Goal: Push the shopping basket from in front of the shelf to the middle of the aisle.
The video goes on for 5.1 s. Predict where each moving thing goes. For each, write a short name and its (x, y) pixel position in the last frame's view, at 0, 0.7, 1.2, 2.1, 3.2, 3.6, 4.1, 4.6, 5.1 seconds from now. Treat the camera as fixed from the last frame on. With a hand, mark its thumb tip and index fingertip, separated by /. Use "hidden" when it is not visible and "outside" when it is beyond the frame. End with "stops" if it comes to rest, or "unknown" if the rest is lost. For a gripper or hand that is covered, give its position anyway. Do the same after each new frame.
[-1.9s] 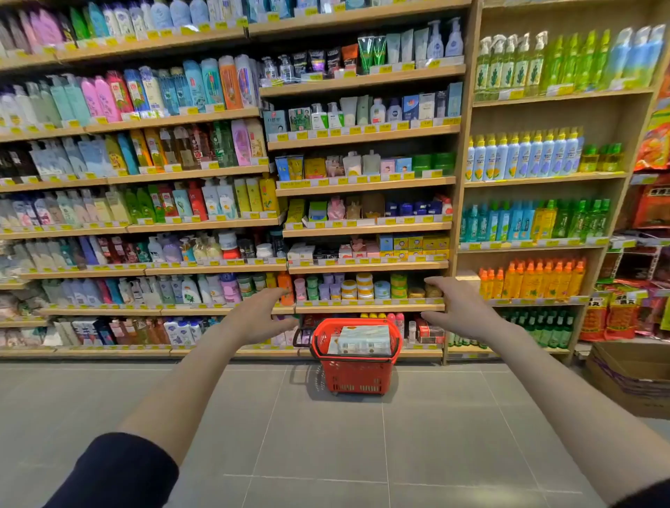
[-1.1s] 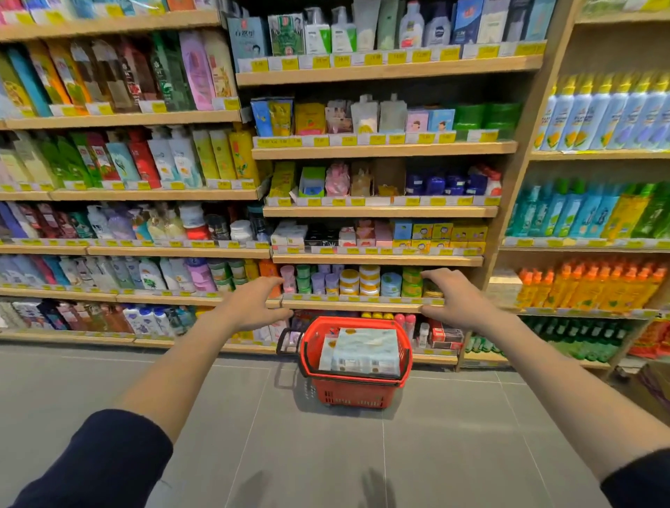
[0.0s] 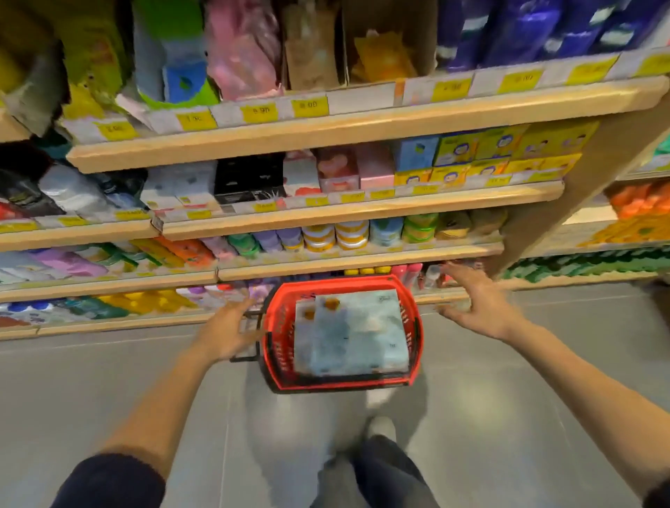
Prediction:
red shopping basket: (341, 333) (341, 343) (343, 345) (315, 339) outside outside outside outside outside
left hand: (277, 329)/(258, 298) (286, 334)/(275, 317) (285, 336)/(270, 310) (212, 338)/(187, 313) unknown
right hand: (432, 308)/(439, 271) (404, 323)/(409, 308) (401, 323)/(405, 305) (396, 285)/(390, 264) outside outside outside outside outside

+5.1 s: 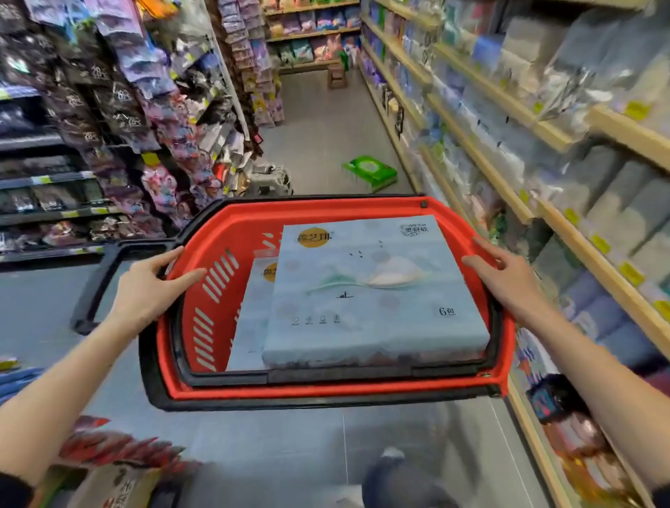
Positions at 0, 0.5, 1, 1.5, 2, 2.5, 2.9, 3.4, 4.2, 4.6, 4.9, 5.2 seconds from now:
red shopping basket: (331, 304) (302, 193) (286, 140) (299, 100) (307, 88) (341, 94) (365, 99) (379, 100) (389, 142) (394, 164) (400, 174) (404, 177)
left hand: (208, 268)/(186, 245) (219, 171)/(203, 160) (227, 114)/(217, 106) (254, 80)/(246, 74) (279, 64)/(277, 57) (330, 70)/(336, 63) (361, 77)/(369, 72) (379, 78)/(389, 75) (388, 126)/(397, 119) (393, 147)/(400, 144) (397, 158)/(404, 153) (402, 159)/(408, 156)
right hand: (466, 254)/(473, 234) (375, 153)/(383, 146) (347, 121)/(356, 116) (346, 81)/(354, 78) (348, 83)/(357, 80) (365, 100)/(379, 100) (384, 103)/(398, 104) (393, 106)/(408, 107) (404, 155)/(416, 154) (409, 175)/(419, 177) (414, 185)/(424, 187) (417, 190)/(425, 188)

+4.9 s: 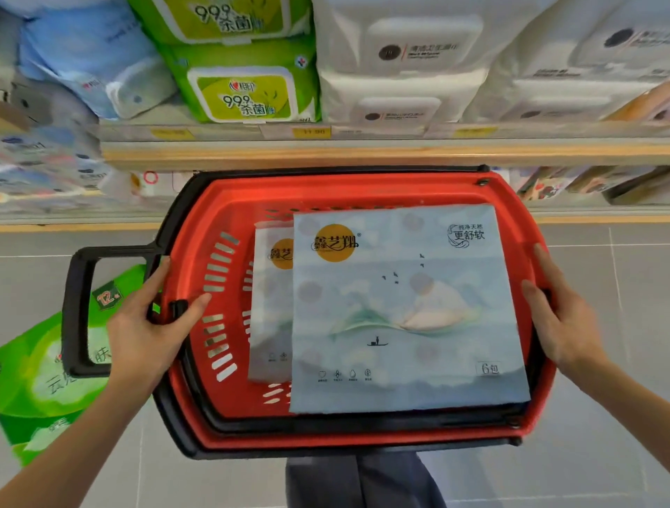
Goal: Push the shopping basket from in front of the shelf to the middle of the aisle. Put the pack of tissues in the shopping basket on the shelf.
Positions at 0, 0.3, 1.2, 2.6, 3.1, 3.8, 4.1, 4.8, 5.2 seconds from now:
red shopping basket: (354, 312) (364, 294) (370, 293) (371, 290) (371, 290) (371, 290) (371, 290) (371, 290) hidden
light blue tissue pack: (404, 308) (404, 308) (404, 308) (404, 308) (398, 291) (406, 275) (447, 205) hidden hidden
left hand: (211, 299)/(171, 256) (227, 278)/(189, 238) (230, 296)/(192, 245) (401, 313)/(357, 254) (376, 317)/(332, 253) (382, 321)/(318, 221) (419, 325)/outside unknown
right hand: (528, 283)/(534, 238) (526, 272)/(530, 235) (520, 274)/(536, 237) (529, 322)/(532, 246) (470, 311)/(489, 240) (521, 302)/(544, 194) unknown

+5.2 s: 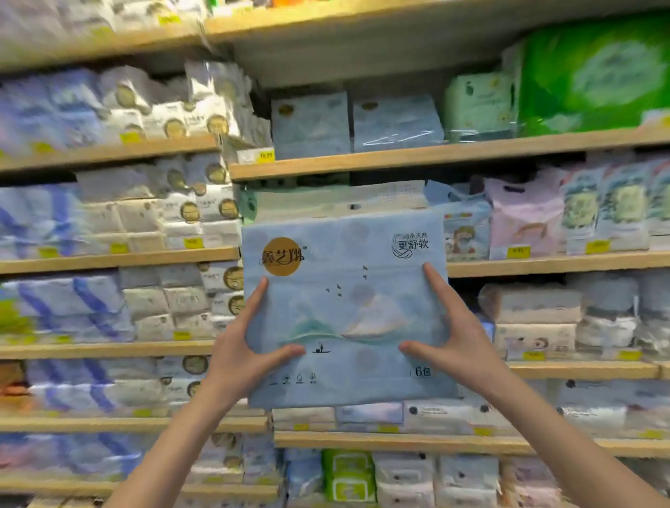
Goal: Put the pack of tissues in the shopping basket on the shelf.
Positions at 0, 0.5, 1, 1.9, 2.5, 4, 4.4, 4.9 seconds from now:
light blue tissue pack: (348, 307) (315, 209) (316, 124) (285, 63) (299, 107) (304, 120) stops
left hand: (309, 351)/(267, 273) (278, 249)/(236, 178) (289, 160)/(251, 101) (266, 100)/(226, 48) (277, 130)/(250, 85) (281, 142)/(262, 96) (281, 139)/(261, 95) (280, 136)/(259, 96)
right hand: (396, 346)/(420, 262) (362, 245)/(385, 170) (350, 157)/(370, 90) (320, 98)/(339, 32) (327, 130)/(336, 74) (338, 140)/(336, 91) (335, 139)/(336, 88) (337, 134)/(340, 84)

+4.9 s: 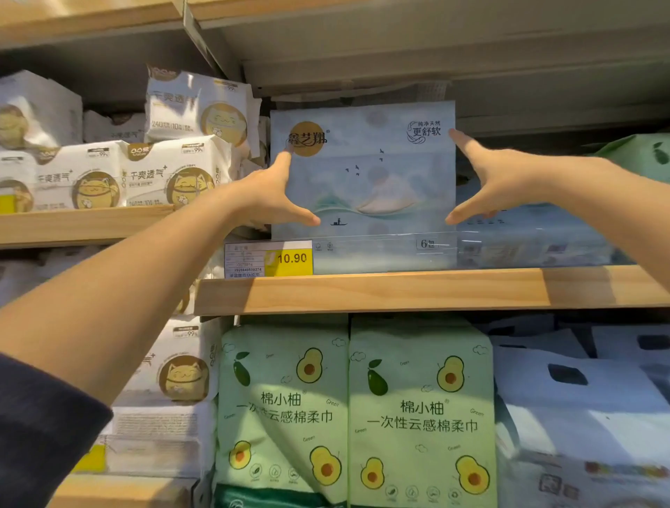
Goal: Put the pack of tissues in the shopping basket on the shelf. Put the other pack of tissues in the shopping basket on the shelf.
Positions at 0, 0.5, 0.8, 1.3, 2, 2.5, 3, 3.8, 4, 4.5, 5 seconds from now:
left hand: (323, 217)/(287, 143) (309, 204)/(286, 156) (306, 233)/(279, 178) outside/(409, 446) unknown
right hand: (445, 217)/(452, 126) (453, 217)/(460, 158) (503, 246)/(499, 179) outside unknown

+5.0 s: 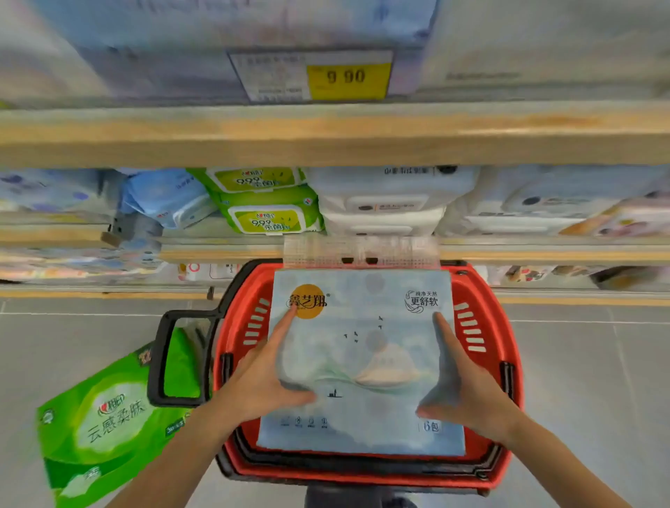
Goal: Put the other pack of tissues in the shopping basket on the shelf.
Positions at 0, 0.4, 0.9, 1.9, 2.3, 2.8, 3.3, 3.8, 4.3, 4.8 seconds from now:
light blue tissue pack: (362, 360) (422, 410) hidden hidden hidden hidden hidden hidden hidden hidden
left hand: (318, 395)/(295, 300) (321, 486)/(230, 263) unknown
right hand: (423, 416)/(436, 313) outside/(634, 278) unknown

